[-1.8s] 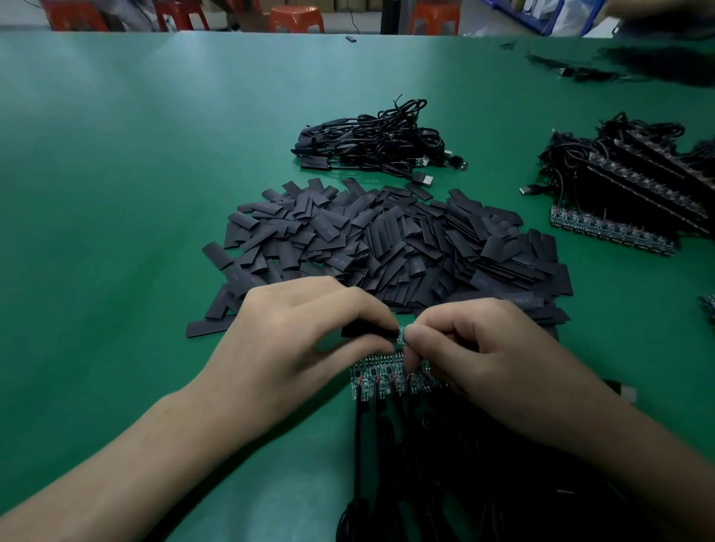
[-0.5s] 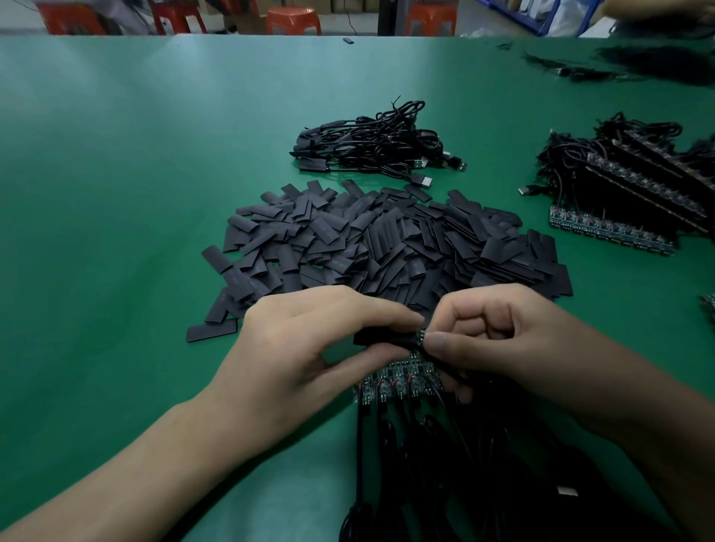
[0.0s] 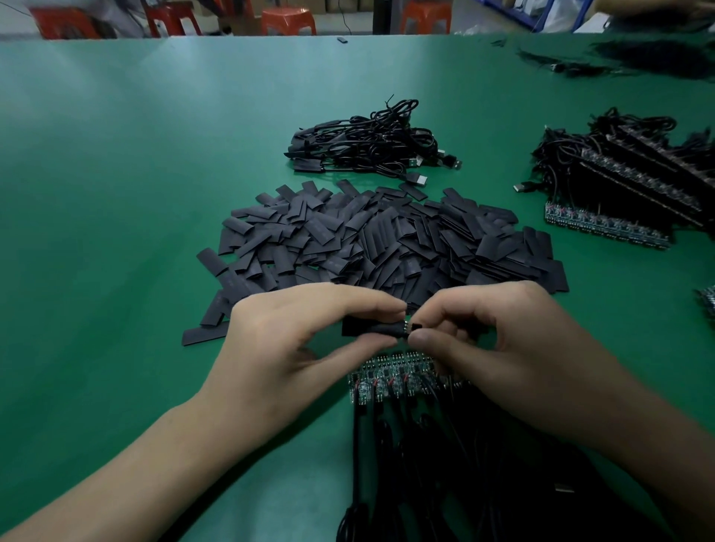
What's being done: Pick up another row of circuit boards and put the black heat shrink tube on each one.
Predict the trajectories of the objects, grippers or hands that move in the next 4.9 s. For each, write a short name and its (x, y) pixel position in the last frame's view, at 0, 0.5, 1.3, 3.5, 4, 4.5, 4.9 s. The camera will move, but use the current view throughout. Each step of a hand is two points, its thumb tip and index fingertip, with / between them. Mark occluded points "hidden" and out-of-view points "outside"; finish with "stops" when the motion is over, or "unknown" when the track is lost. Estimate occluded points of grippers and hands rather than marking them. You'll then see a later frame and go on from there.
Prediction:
small circuit board with black cable: (411, 329) (415, 330) (399, 312) (394, 317) (396, 317) (394, 319) (384, 330)
black heat shrink tube: (373, 327) (376, 329) (382, 283) (382, 285) (381, 287) (385, 291) (376, 302)
left hand: (393, 335)/(395, 302) (391, 335)/(389, 307) (399, 318)/(366, 244) (395, 319)/(371, 236) (392, 310)/(364, 235) (380, 319)/(373, 261) (361, 294)/(357, 257)
right hand: (409, 339)/(414, 353) (414, 328)/(415, 358) (409, 312)/(399, 326) (393, 331)/(381, 321) (398, 326)/(381, 324) (395, 324)/(387, 330) (388, 332)/(381, 336)

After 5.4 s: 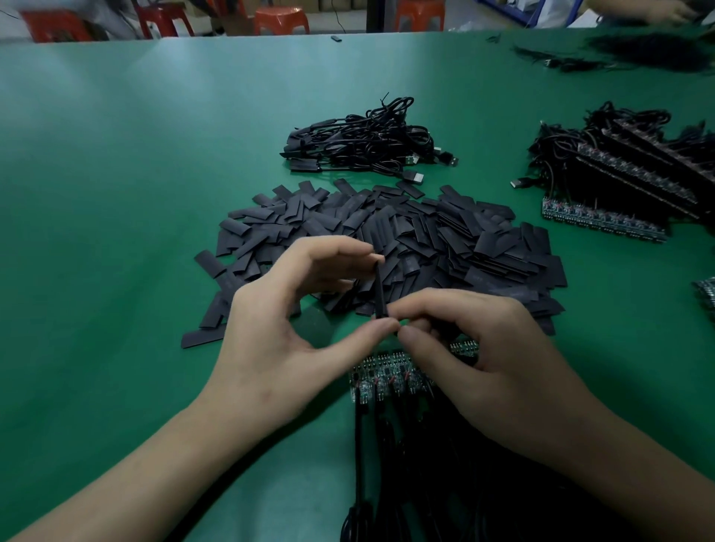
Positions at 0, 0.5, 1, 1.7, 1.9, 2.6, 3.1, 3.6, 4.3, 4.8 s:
row of circuit boards with cables: (400, 375) (400, 375) (400, 375) (404, 346) (397, 343) (400, 353) (396, 365) (404, 383) stops
small circuit board with black cable: (387, 318) (391, 311) (393, 94) (338, 121) stops
black heat shrink tube: (380, 291) (348, 263) (344, 80) (285, 125) stops
small circuit board with black cable: (356, 388) (356, 388) (356, 388) (356, 356) (355, 343) (359, 344) (347, 348) (373, 297) (398, 285) (387, 293)
left hand: (392, 319)/(366, 243) (369, 282)/(321, 221) (421, 399)/(377, 344) (393, 356)/(380, 312) (377, 331)/(375, 297) (368, 333)/(380, 294) (352, 326)/(373, 285) (351, 291)/(361, 267) (338, 284)/(346, 271) (378, 316)/(374, 319)
right hand: (402, 330)/(383, 323) (403, 323)/(412, 335) (392, 78)/(402, 76) (373, 303)/(372, 313) (378, 329)/(388, 341) (374, 339)/(384, 356) (365, 346)/(375, 364) (365, 326)/(354, 350) (399, 289)/(400, 324) (379, 314)/(401, 348)

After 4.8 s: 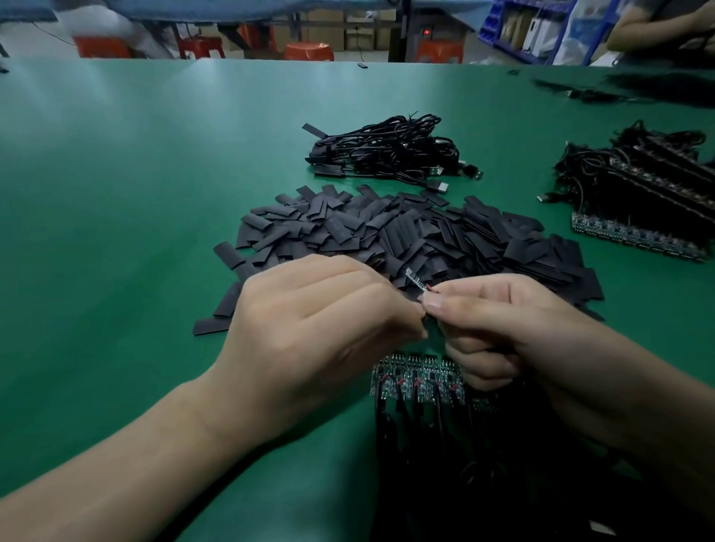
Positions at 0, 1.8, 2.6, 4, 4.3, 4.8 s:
small circuit board with black cable: (419, 282) (426, 298) (423, 300) (425, 326) (424, 321) (420, 302)
black heat shrink tube: hidden (408, 325) (392, 295) (395, 322) (399, 321) (383, 302)
left hand: (409, 307)/(402, 312) (415, 337)/(413, 330) (396, 304)/(388, 281) (407, 333)/(409, 294) (407, 326)/(406, 299) (402, 317)/(399, 281)
right hand: (411, 303)/(433, 340) (418, 312)/(416, 343) (432, 294)/(441, 338) (428, 322)/(440, 356) (427, 314)/(425, 326) (431, 307)/(435, 311)

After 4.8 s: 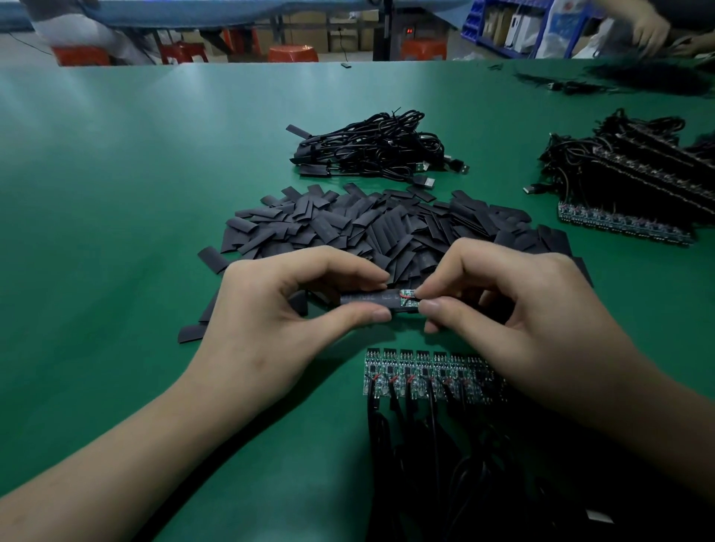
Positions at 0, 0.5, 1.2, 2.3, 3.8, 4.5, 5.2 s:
row of circuit boards with cables: (430, 374) (430, 374) (430, 374) (430, 374) (430, 374) (425, 376) (429, 345)
small circuit board with black cable: (409, 298) (414, 296) (412, 297) (402, 300) (345, 133) (376, 111) (376, 111)
black heat shrink tube: (371, 300) (377, 297) (375, 299) (381, 268) (309, 140) hidden hidden
small circuit board with black cable: (372, 374) (372, 374) (372, 374) (372, 374) hidden (376, 386) (380, 352)
left hand: (391, 314)/(386, 278) (391, 306)/(387, 272) (392, 305)/(391, 267) (403, 298)/(369, 229) (416, 343)/(398, 336) (403, 348)/(405, 327) (393, 347)/(390, 298)
right hand: (420, 303)/(424, 307) (427, 299)/(424, 299) (423, 301)/(421, 304) (406, 312)/(410, 314) (325, 121)/(322, 111) (396, 366)/(413, 348) (392, 348)/(397, 354)

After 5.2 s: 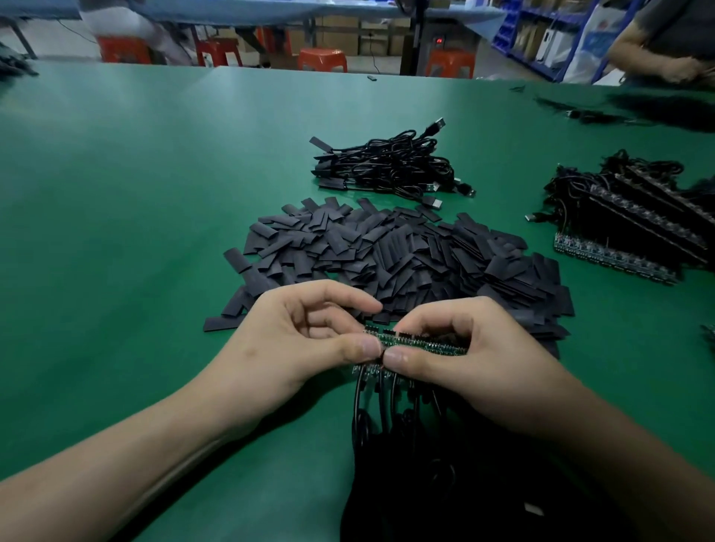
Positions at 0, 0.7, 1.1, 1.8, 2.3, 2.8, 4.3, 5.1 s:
row of circuit boards with cables: (411, 352) (410, 374) stops
small circuit board with black cable: (368, 353) (370, 308) (574, 155) (412, 301) (404, 304) (403, 308) (398, 337) (399, 353)
black heat shrink tube: hidden hidden hidden (341, 317) (338, 320) (368, 333) (363, 334) (371, 347)
left hand: (380, 351)/(382, 310) (363, 297)/(373, 277) (327, 301)/(340, 277) (358, 323)/(359, 309) (370, 338)/(357, 314) (396, 343)/(391, 314) (386, 345)/(377, 318) (393, 359)/(393, 335)
right hand: (380, 351)/(384, 357) (361, 332)/(358, 340) (584, 177)/(547, 200) (416, 310)/(416, 340) (408, 315)/(410, 345) (394, 331)/(382, 341) (406, 331)/(402, 368) (398, 352)/(392, 384)

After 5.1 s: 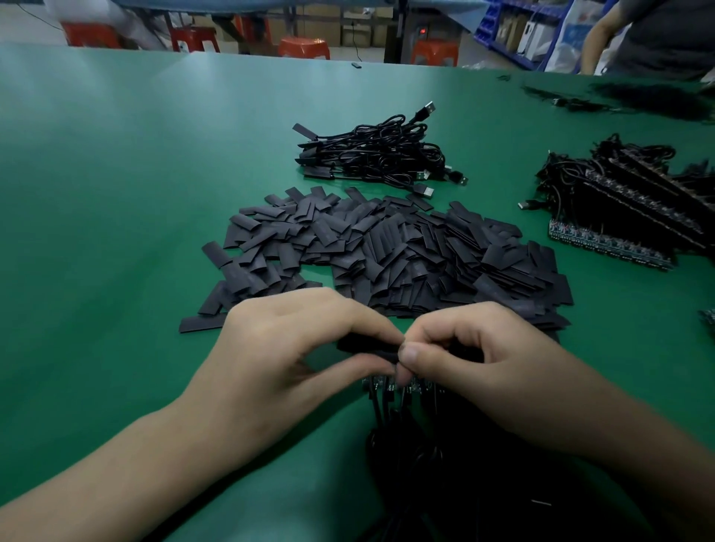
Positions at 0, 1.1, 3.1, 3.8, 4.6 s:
row of circuit boards with cables: (411, 382) (411, 382) (411, 382) (411, 382) (385, 328)
small circuit board with black cable: (400, 353) (390, 316) (385, 316) (468, 197) (354, 145)
black heat shrink tube: (368, 346) (354, 318) (374, 278) (437, 181) (316, 144)
left hand: (392, 358)/(391, 332) (383, 330)/(373, 297) (373, 323)/(349, 240) (386, 322)/(381, 291) (389, 361)/(381, 322)
right hand: (398, 351)/(392, 386) (404, 324)/(404, 324) (380, 335)/(378, 331) (464, 209)/(465, 220) (322, 123)/(328, 117)

